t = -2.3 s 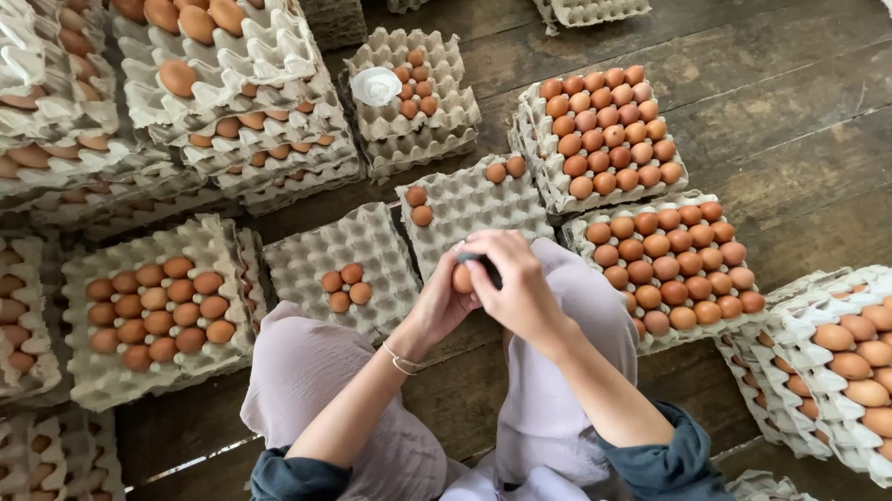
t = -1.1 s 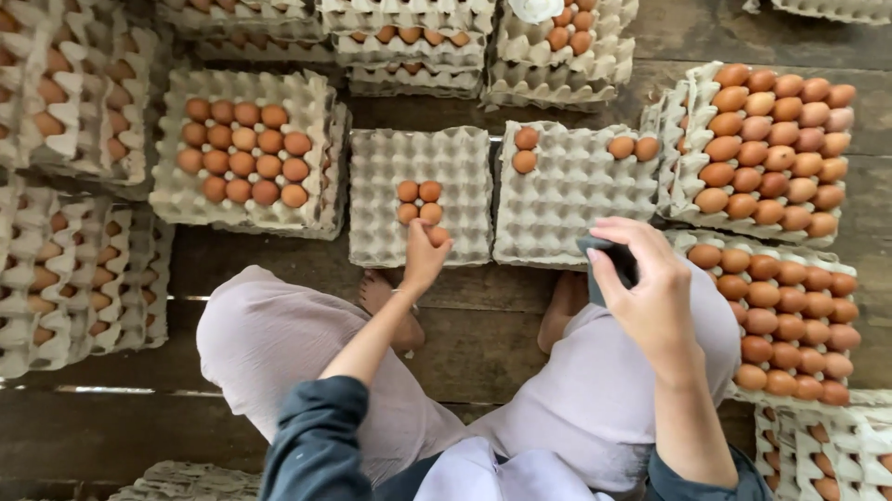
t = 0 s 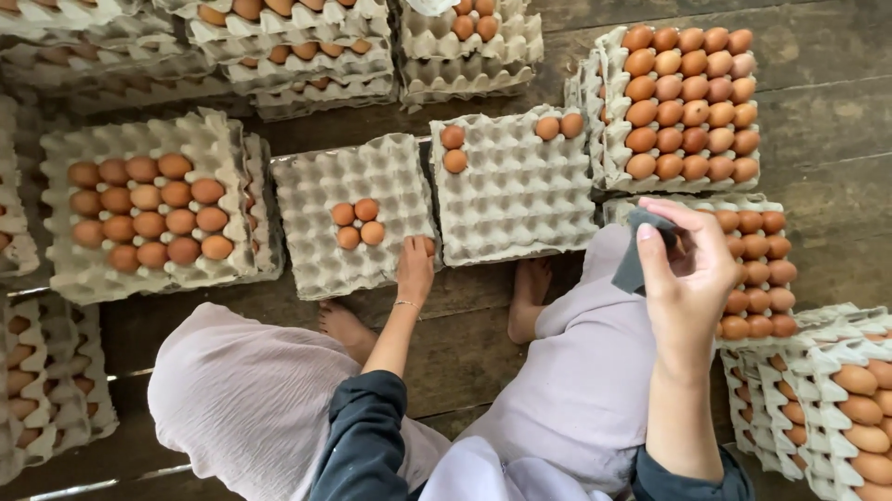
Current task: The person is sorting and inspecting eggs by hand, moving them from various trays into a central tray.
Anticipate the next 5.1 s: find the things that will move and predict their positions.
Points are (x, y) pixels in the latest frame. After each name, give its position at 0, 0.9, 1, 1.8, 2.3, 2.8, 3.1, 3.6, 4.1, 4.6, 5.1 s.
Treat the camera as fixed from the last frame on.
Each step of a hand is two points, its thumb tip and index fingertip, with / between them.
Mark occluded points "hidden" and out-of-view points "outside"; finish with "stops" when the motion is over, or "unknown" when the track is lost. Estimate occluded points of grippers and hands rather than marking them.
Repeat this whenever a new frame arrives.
brown egg: (452, 136) (452, 136) (452, 136) (460, 142) (489, 150) (497, 196) (505, 241) (505, 239) (505, 237) (508, 247) (498, 237)
dark gray scrubbing pad: (643, 248) (617, 255) (615, 253) (603, 263) (598, 259) (560, 242) (533, 234) (500, 233) (536, 240) (543, 246) (534, 251)
left hand: (430, 258)/(425, 240) (454, 204)/(448, 189) (467, 181)/(449, 162) (468, 150)/(458, 138) (488, 140)/(489, 143) (554, 184)/(564, 195) (511, 201)/(513, 229) (497, 184)/(510, 213) (513, 202)/(515, 225) (514, 210)/(519, 236) (505, 196)/(516, 203)
right hand: (645, 233)/(653, 206) (601, 240)/(604, 220) (597, 238)/(597, 220) (591, 253)/(595, 227) (586, 249)/(592, 223) (546, 230)/(547, 217) (528, 226)/(523, 214) (493, 240)/(481, 236) (532, 226)/(526, 213) (538, 227)/(528, 212) (520, 233)/(517, 219)

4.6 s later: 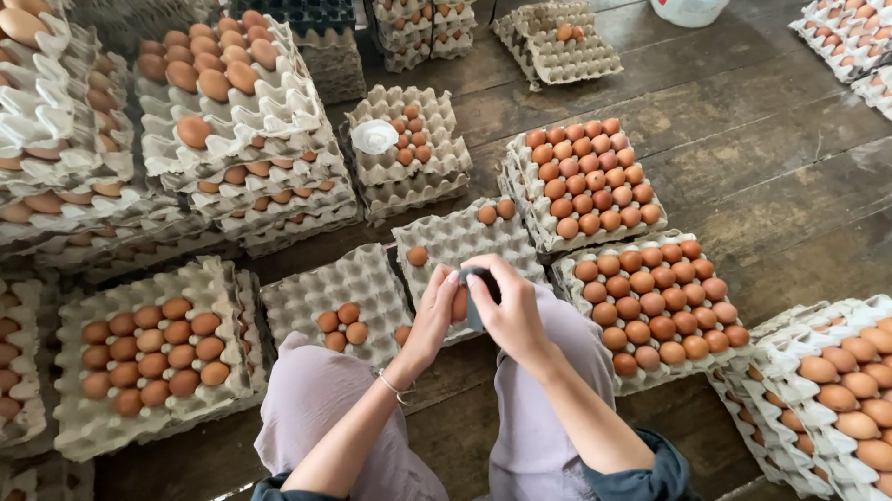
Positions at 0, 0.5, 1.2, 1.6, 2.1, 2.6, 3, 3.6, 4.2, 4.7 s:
brown egg: (457, 302) (448, 297) (454, 298) (450, 299) (445, 301) (449, 306) (435, 297) (441, 304) (443, 311) (447, 314)
dark gray scrubbing pad: (478, 291) (469, 294) (475, 295) (466, 289) (466, 289) (471, 292) (457, 303) (467, 296) stops
left hand: (454, 272)/(464, 292) (445, 264)/(455, 268) (452, 270)/(455, 286) (441, 261)/(449, 270) (440, 273)/(441, 265) (446, 281)/(455, 289) (424, 270)/(438, 284) (432, 275)/(443, 275) (433, 291)/(445, 255) (443, 293)/(461, 264)
right hand: (471, 278)/(460, 268) (456, 283)/(450, 273) (464, 280)/(456, 272) (451, 291)/(445, 266) (456, 290)/(457, 269) (461, 286)/(458, 270) (448, 301)/(443, 282) (458, 292)/(453, 278) (463, 289)/(461, 284) (460, 288)/(455, 280)

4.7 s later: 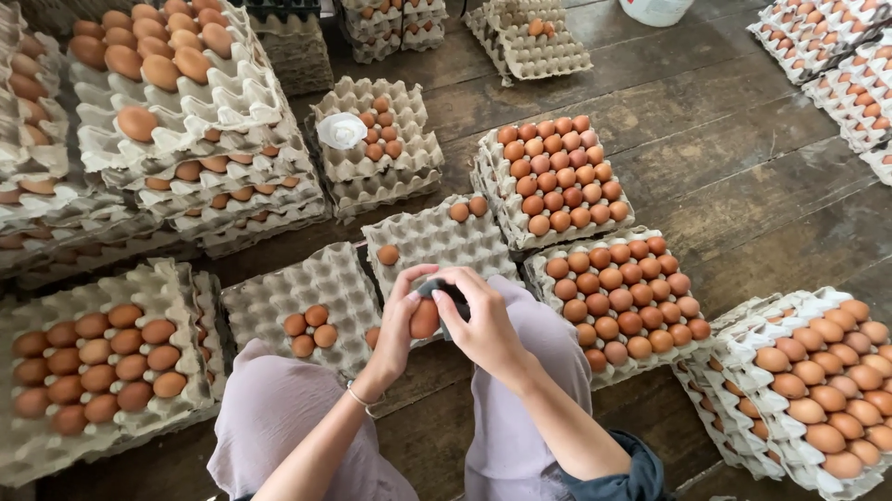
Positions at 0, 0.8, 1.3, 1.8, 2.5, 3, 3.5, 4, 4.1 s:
brown egg: (422, 317) (426, 307) (424, 316) (410, 290) (410, 287) (402, 283) (411, 290) stops
dark gray scrubbing pad: (445, 296) (447, 295) (434, 300) (413, 316) (415, 313) (414, 308) (426, 311) stops
left hand: (417, 296)/(435, 266) (411, 281)/(434, 285) (417, 277)/(432, 292) (395, 277)/(421, 296) (396, 265)/(418, 286) (379, 261)/(411, 271) (413, 282)/(432, 283) (397, 271)/(414, 294) (401, 271)/(417, 290)
right hand: (435, 290)/(429, 283) (438, 294)/(434, 280) (427, 296)/(422, 284) (410, 312)/(402, 309) (413, 307)/(400, 303) stops

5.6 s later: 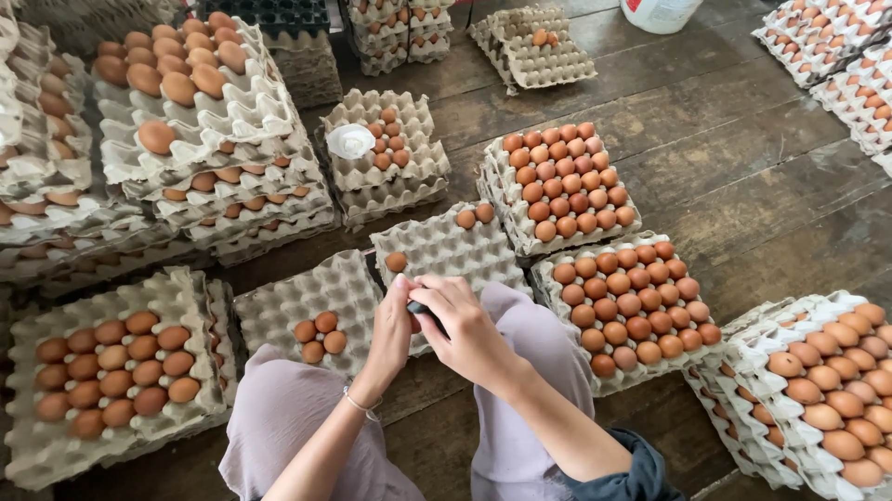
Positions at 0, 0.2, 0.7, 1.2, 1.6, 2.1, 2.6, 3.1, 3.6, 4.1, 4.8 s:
brown egg: hidden (425, 313) (420, 307) (417, 297) (429, 315) (417, 300) (430, 315) (424, 309) (418, 303) (433, 321) (431, 319)
dark gray scrubbing pad: (422, 312) (439, 302) (441, 303) (448, 292) (445, 300) (448, 290) (447, 294) (433, 311) (449, 294) (456, 300) (449, 305)
left hand: (400, 277)/(425, 297) (422, 290)/(433, 305) (417, 281)/(425, 287) (444, 298)/(414, 280) (425, 292)/(440, 292) (425, 287)/(423, 280) (424, 285)/(443, 295) (403, 284)/(418, 282) (426, 289)/(422, 279) (432, 300)/(450, 296) (429, 278)/(446, 298)
right hand: (419, 312)/(403, 294) (431, 298)/(417, 284) (431, 297)/(419, 280) (441, 288)/(430, 268) (436, 294)/(419, 273) (439, 286)/(425, 269) (438, 287)/(422, 267) (420, 306)/(404, 285) (435, 294)/(437, 282) (439, 292)/(441, 288) (429, 296)/(431, 291)

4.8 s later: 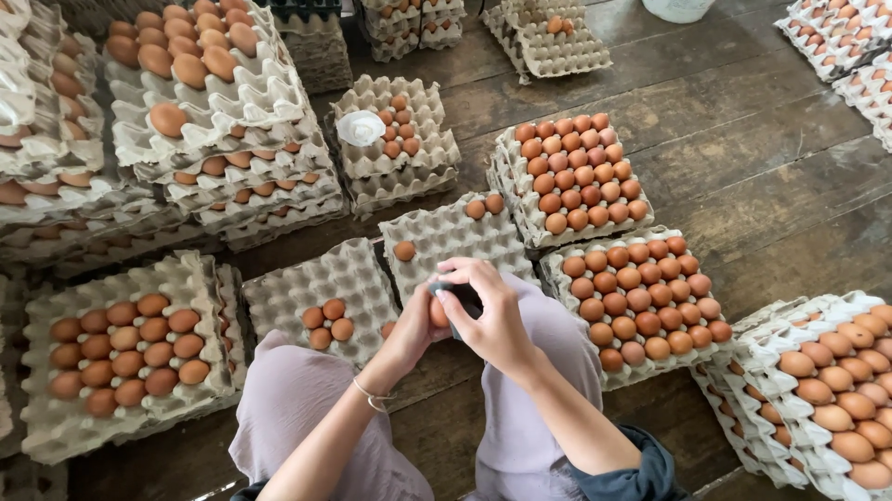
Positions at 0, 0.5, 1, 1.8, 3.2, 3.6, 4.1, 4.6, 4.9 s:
brown egg: (439, 312) (425, 300) (439, 308) hidden (419, 301) (418, 300) (419, 306) (408, 289) (420, 296)
dark gray scrubbing pad: (457, 298) (461, 294) (462, 291) (442, 302) (450, 297) (451, 293) (440, 290) stops
left hand: (438, 271)/(454, 292) (412, 261)/(440, 283) (439, 273)/(453, 293) (420, 270)/(448, 286) (413, 272)/(432, 276) (408, 273)/(420, 281) (419, 268)/(425, 284) (405, 261)/(401, 268) (409, 259)/(418, 281)
right hand: (438, 289)/(440, 284) (445, 281)/(447, 279) (448, 281)/(446, 276) (427, 296)/(423, 291) (432, 294)/(427, 284) (440, 282)/(442, 274) (422, 283)/(425, 276) (419, 281)/(423, 273) (419, 278)/(420, 270)

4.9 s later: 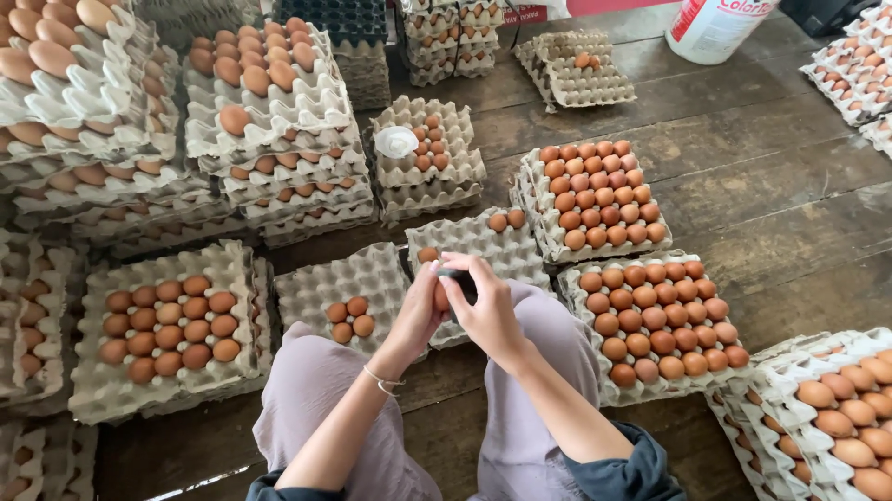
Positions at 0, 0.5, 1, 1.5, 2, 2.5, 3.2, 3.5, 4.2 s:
brown egg: (440, 295) (438, 299) (442, 295) (440, 285) (441, 283) (447, 293) (455, 307) (439, 311) (328, 344)
dark gray scrubbing pad: (459, 283) (456, 289) (470, 286) (462, 288) (460, 277) (457, 275) (465, 282) (463, 289) (486, 295)
left hand: (433, 259)/(439, 280) (433, 261)/(450, 284) (425, 263)/(450, 273) (416, 255)/(451, 273) (436, 257)/(445, 264) (442, 268)/(450, 289) (454, 273)/(458, 289) (443, 287)/(435, 284) (343, 331)/(326, 335)
right hand: (441, 276)/(443, 268) (440, 282)/(439, 277) (460, 277)/(464, 275) (441, 295)/(449, 261) (457, 278)/(451, 251) (460, 275)/(445, 253) (465, 280)/(449, 254) (467, 288)/(448, 265) (477, 290)/(461, 273)

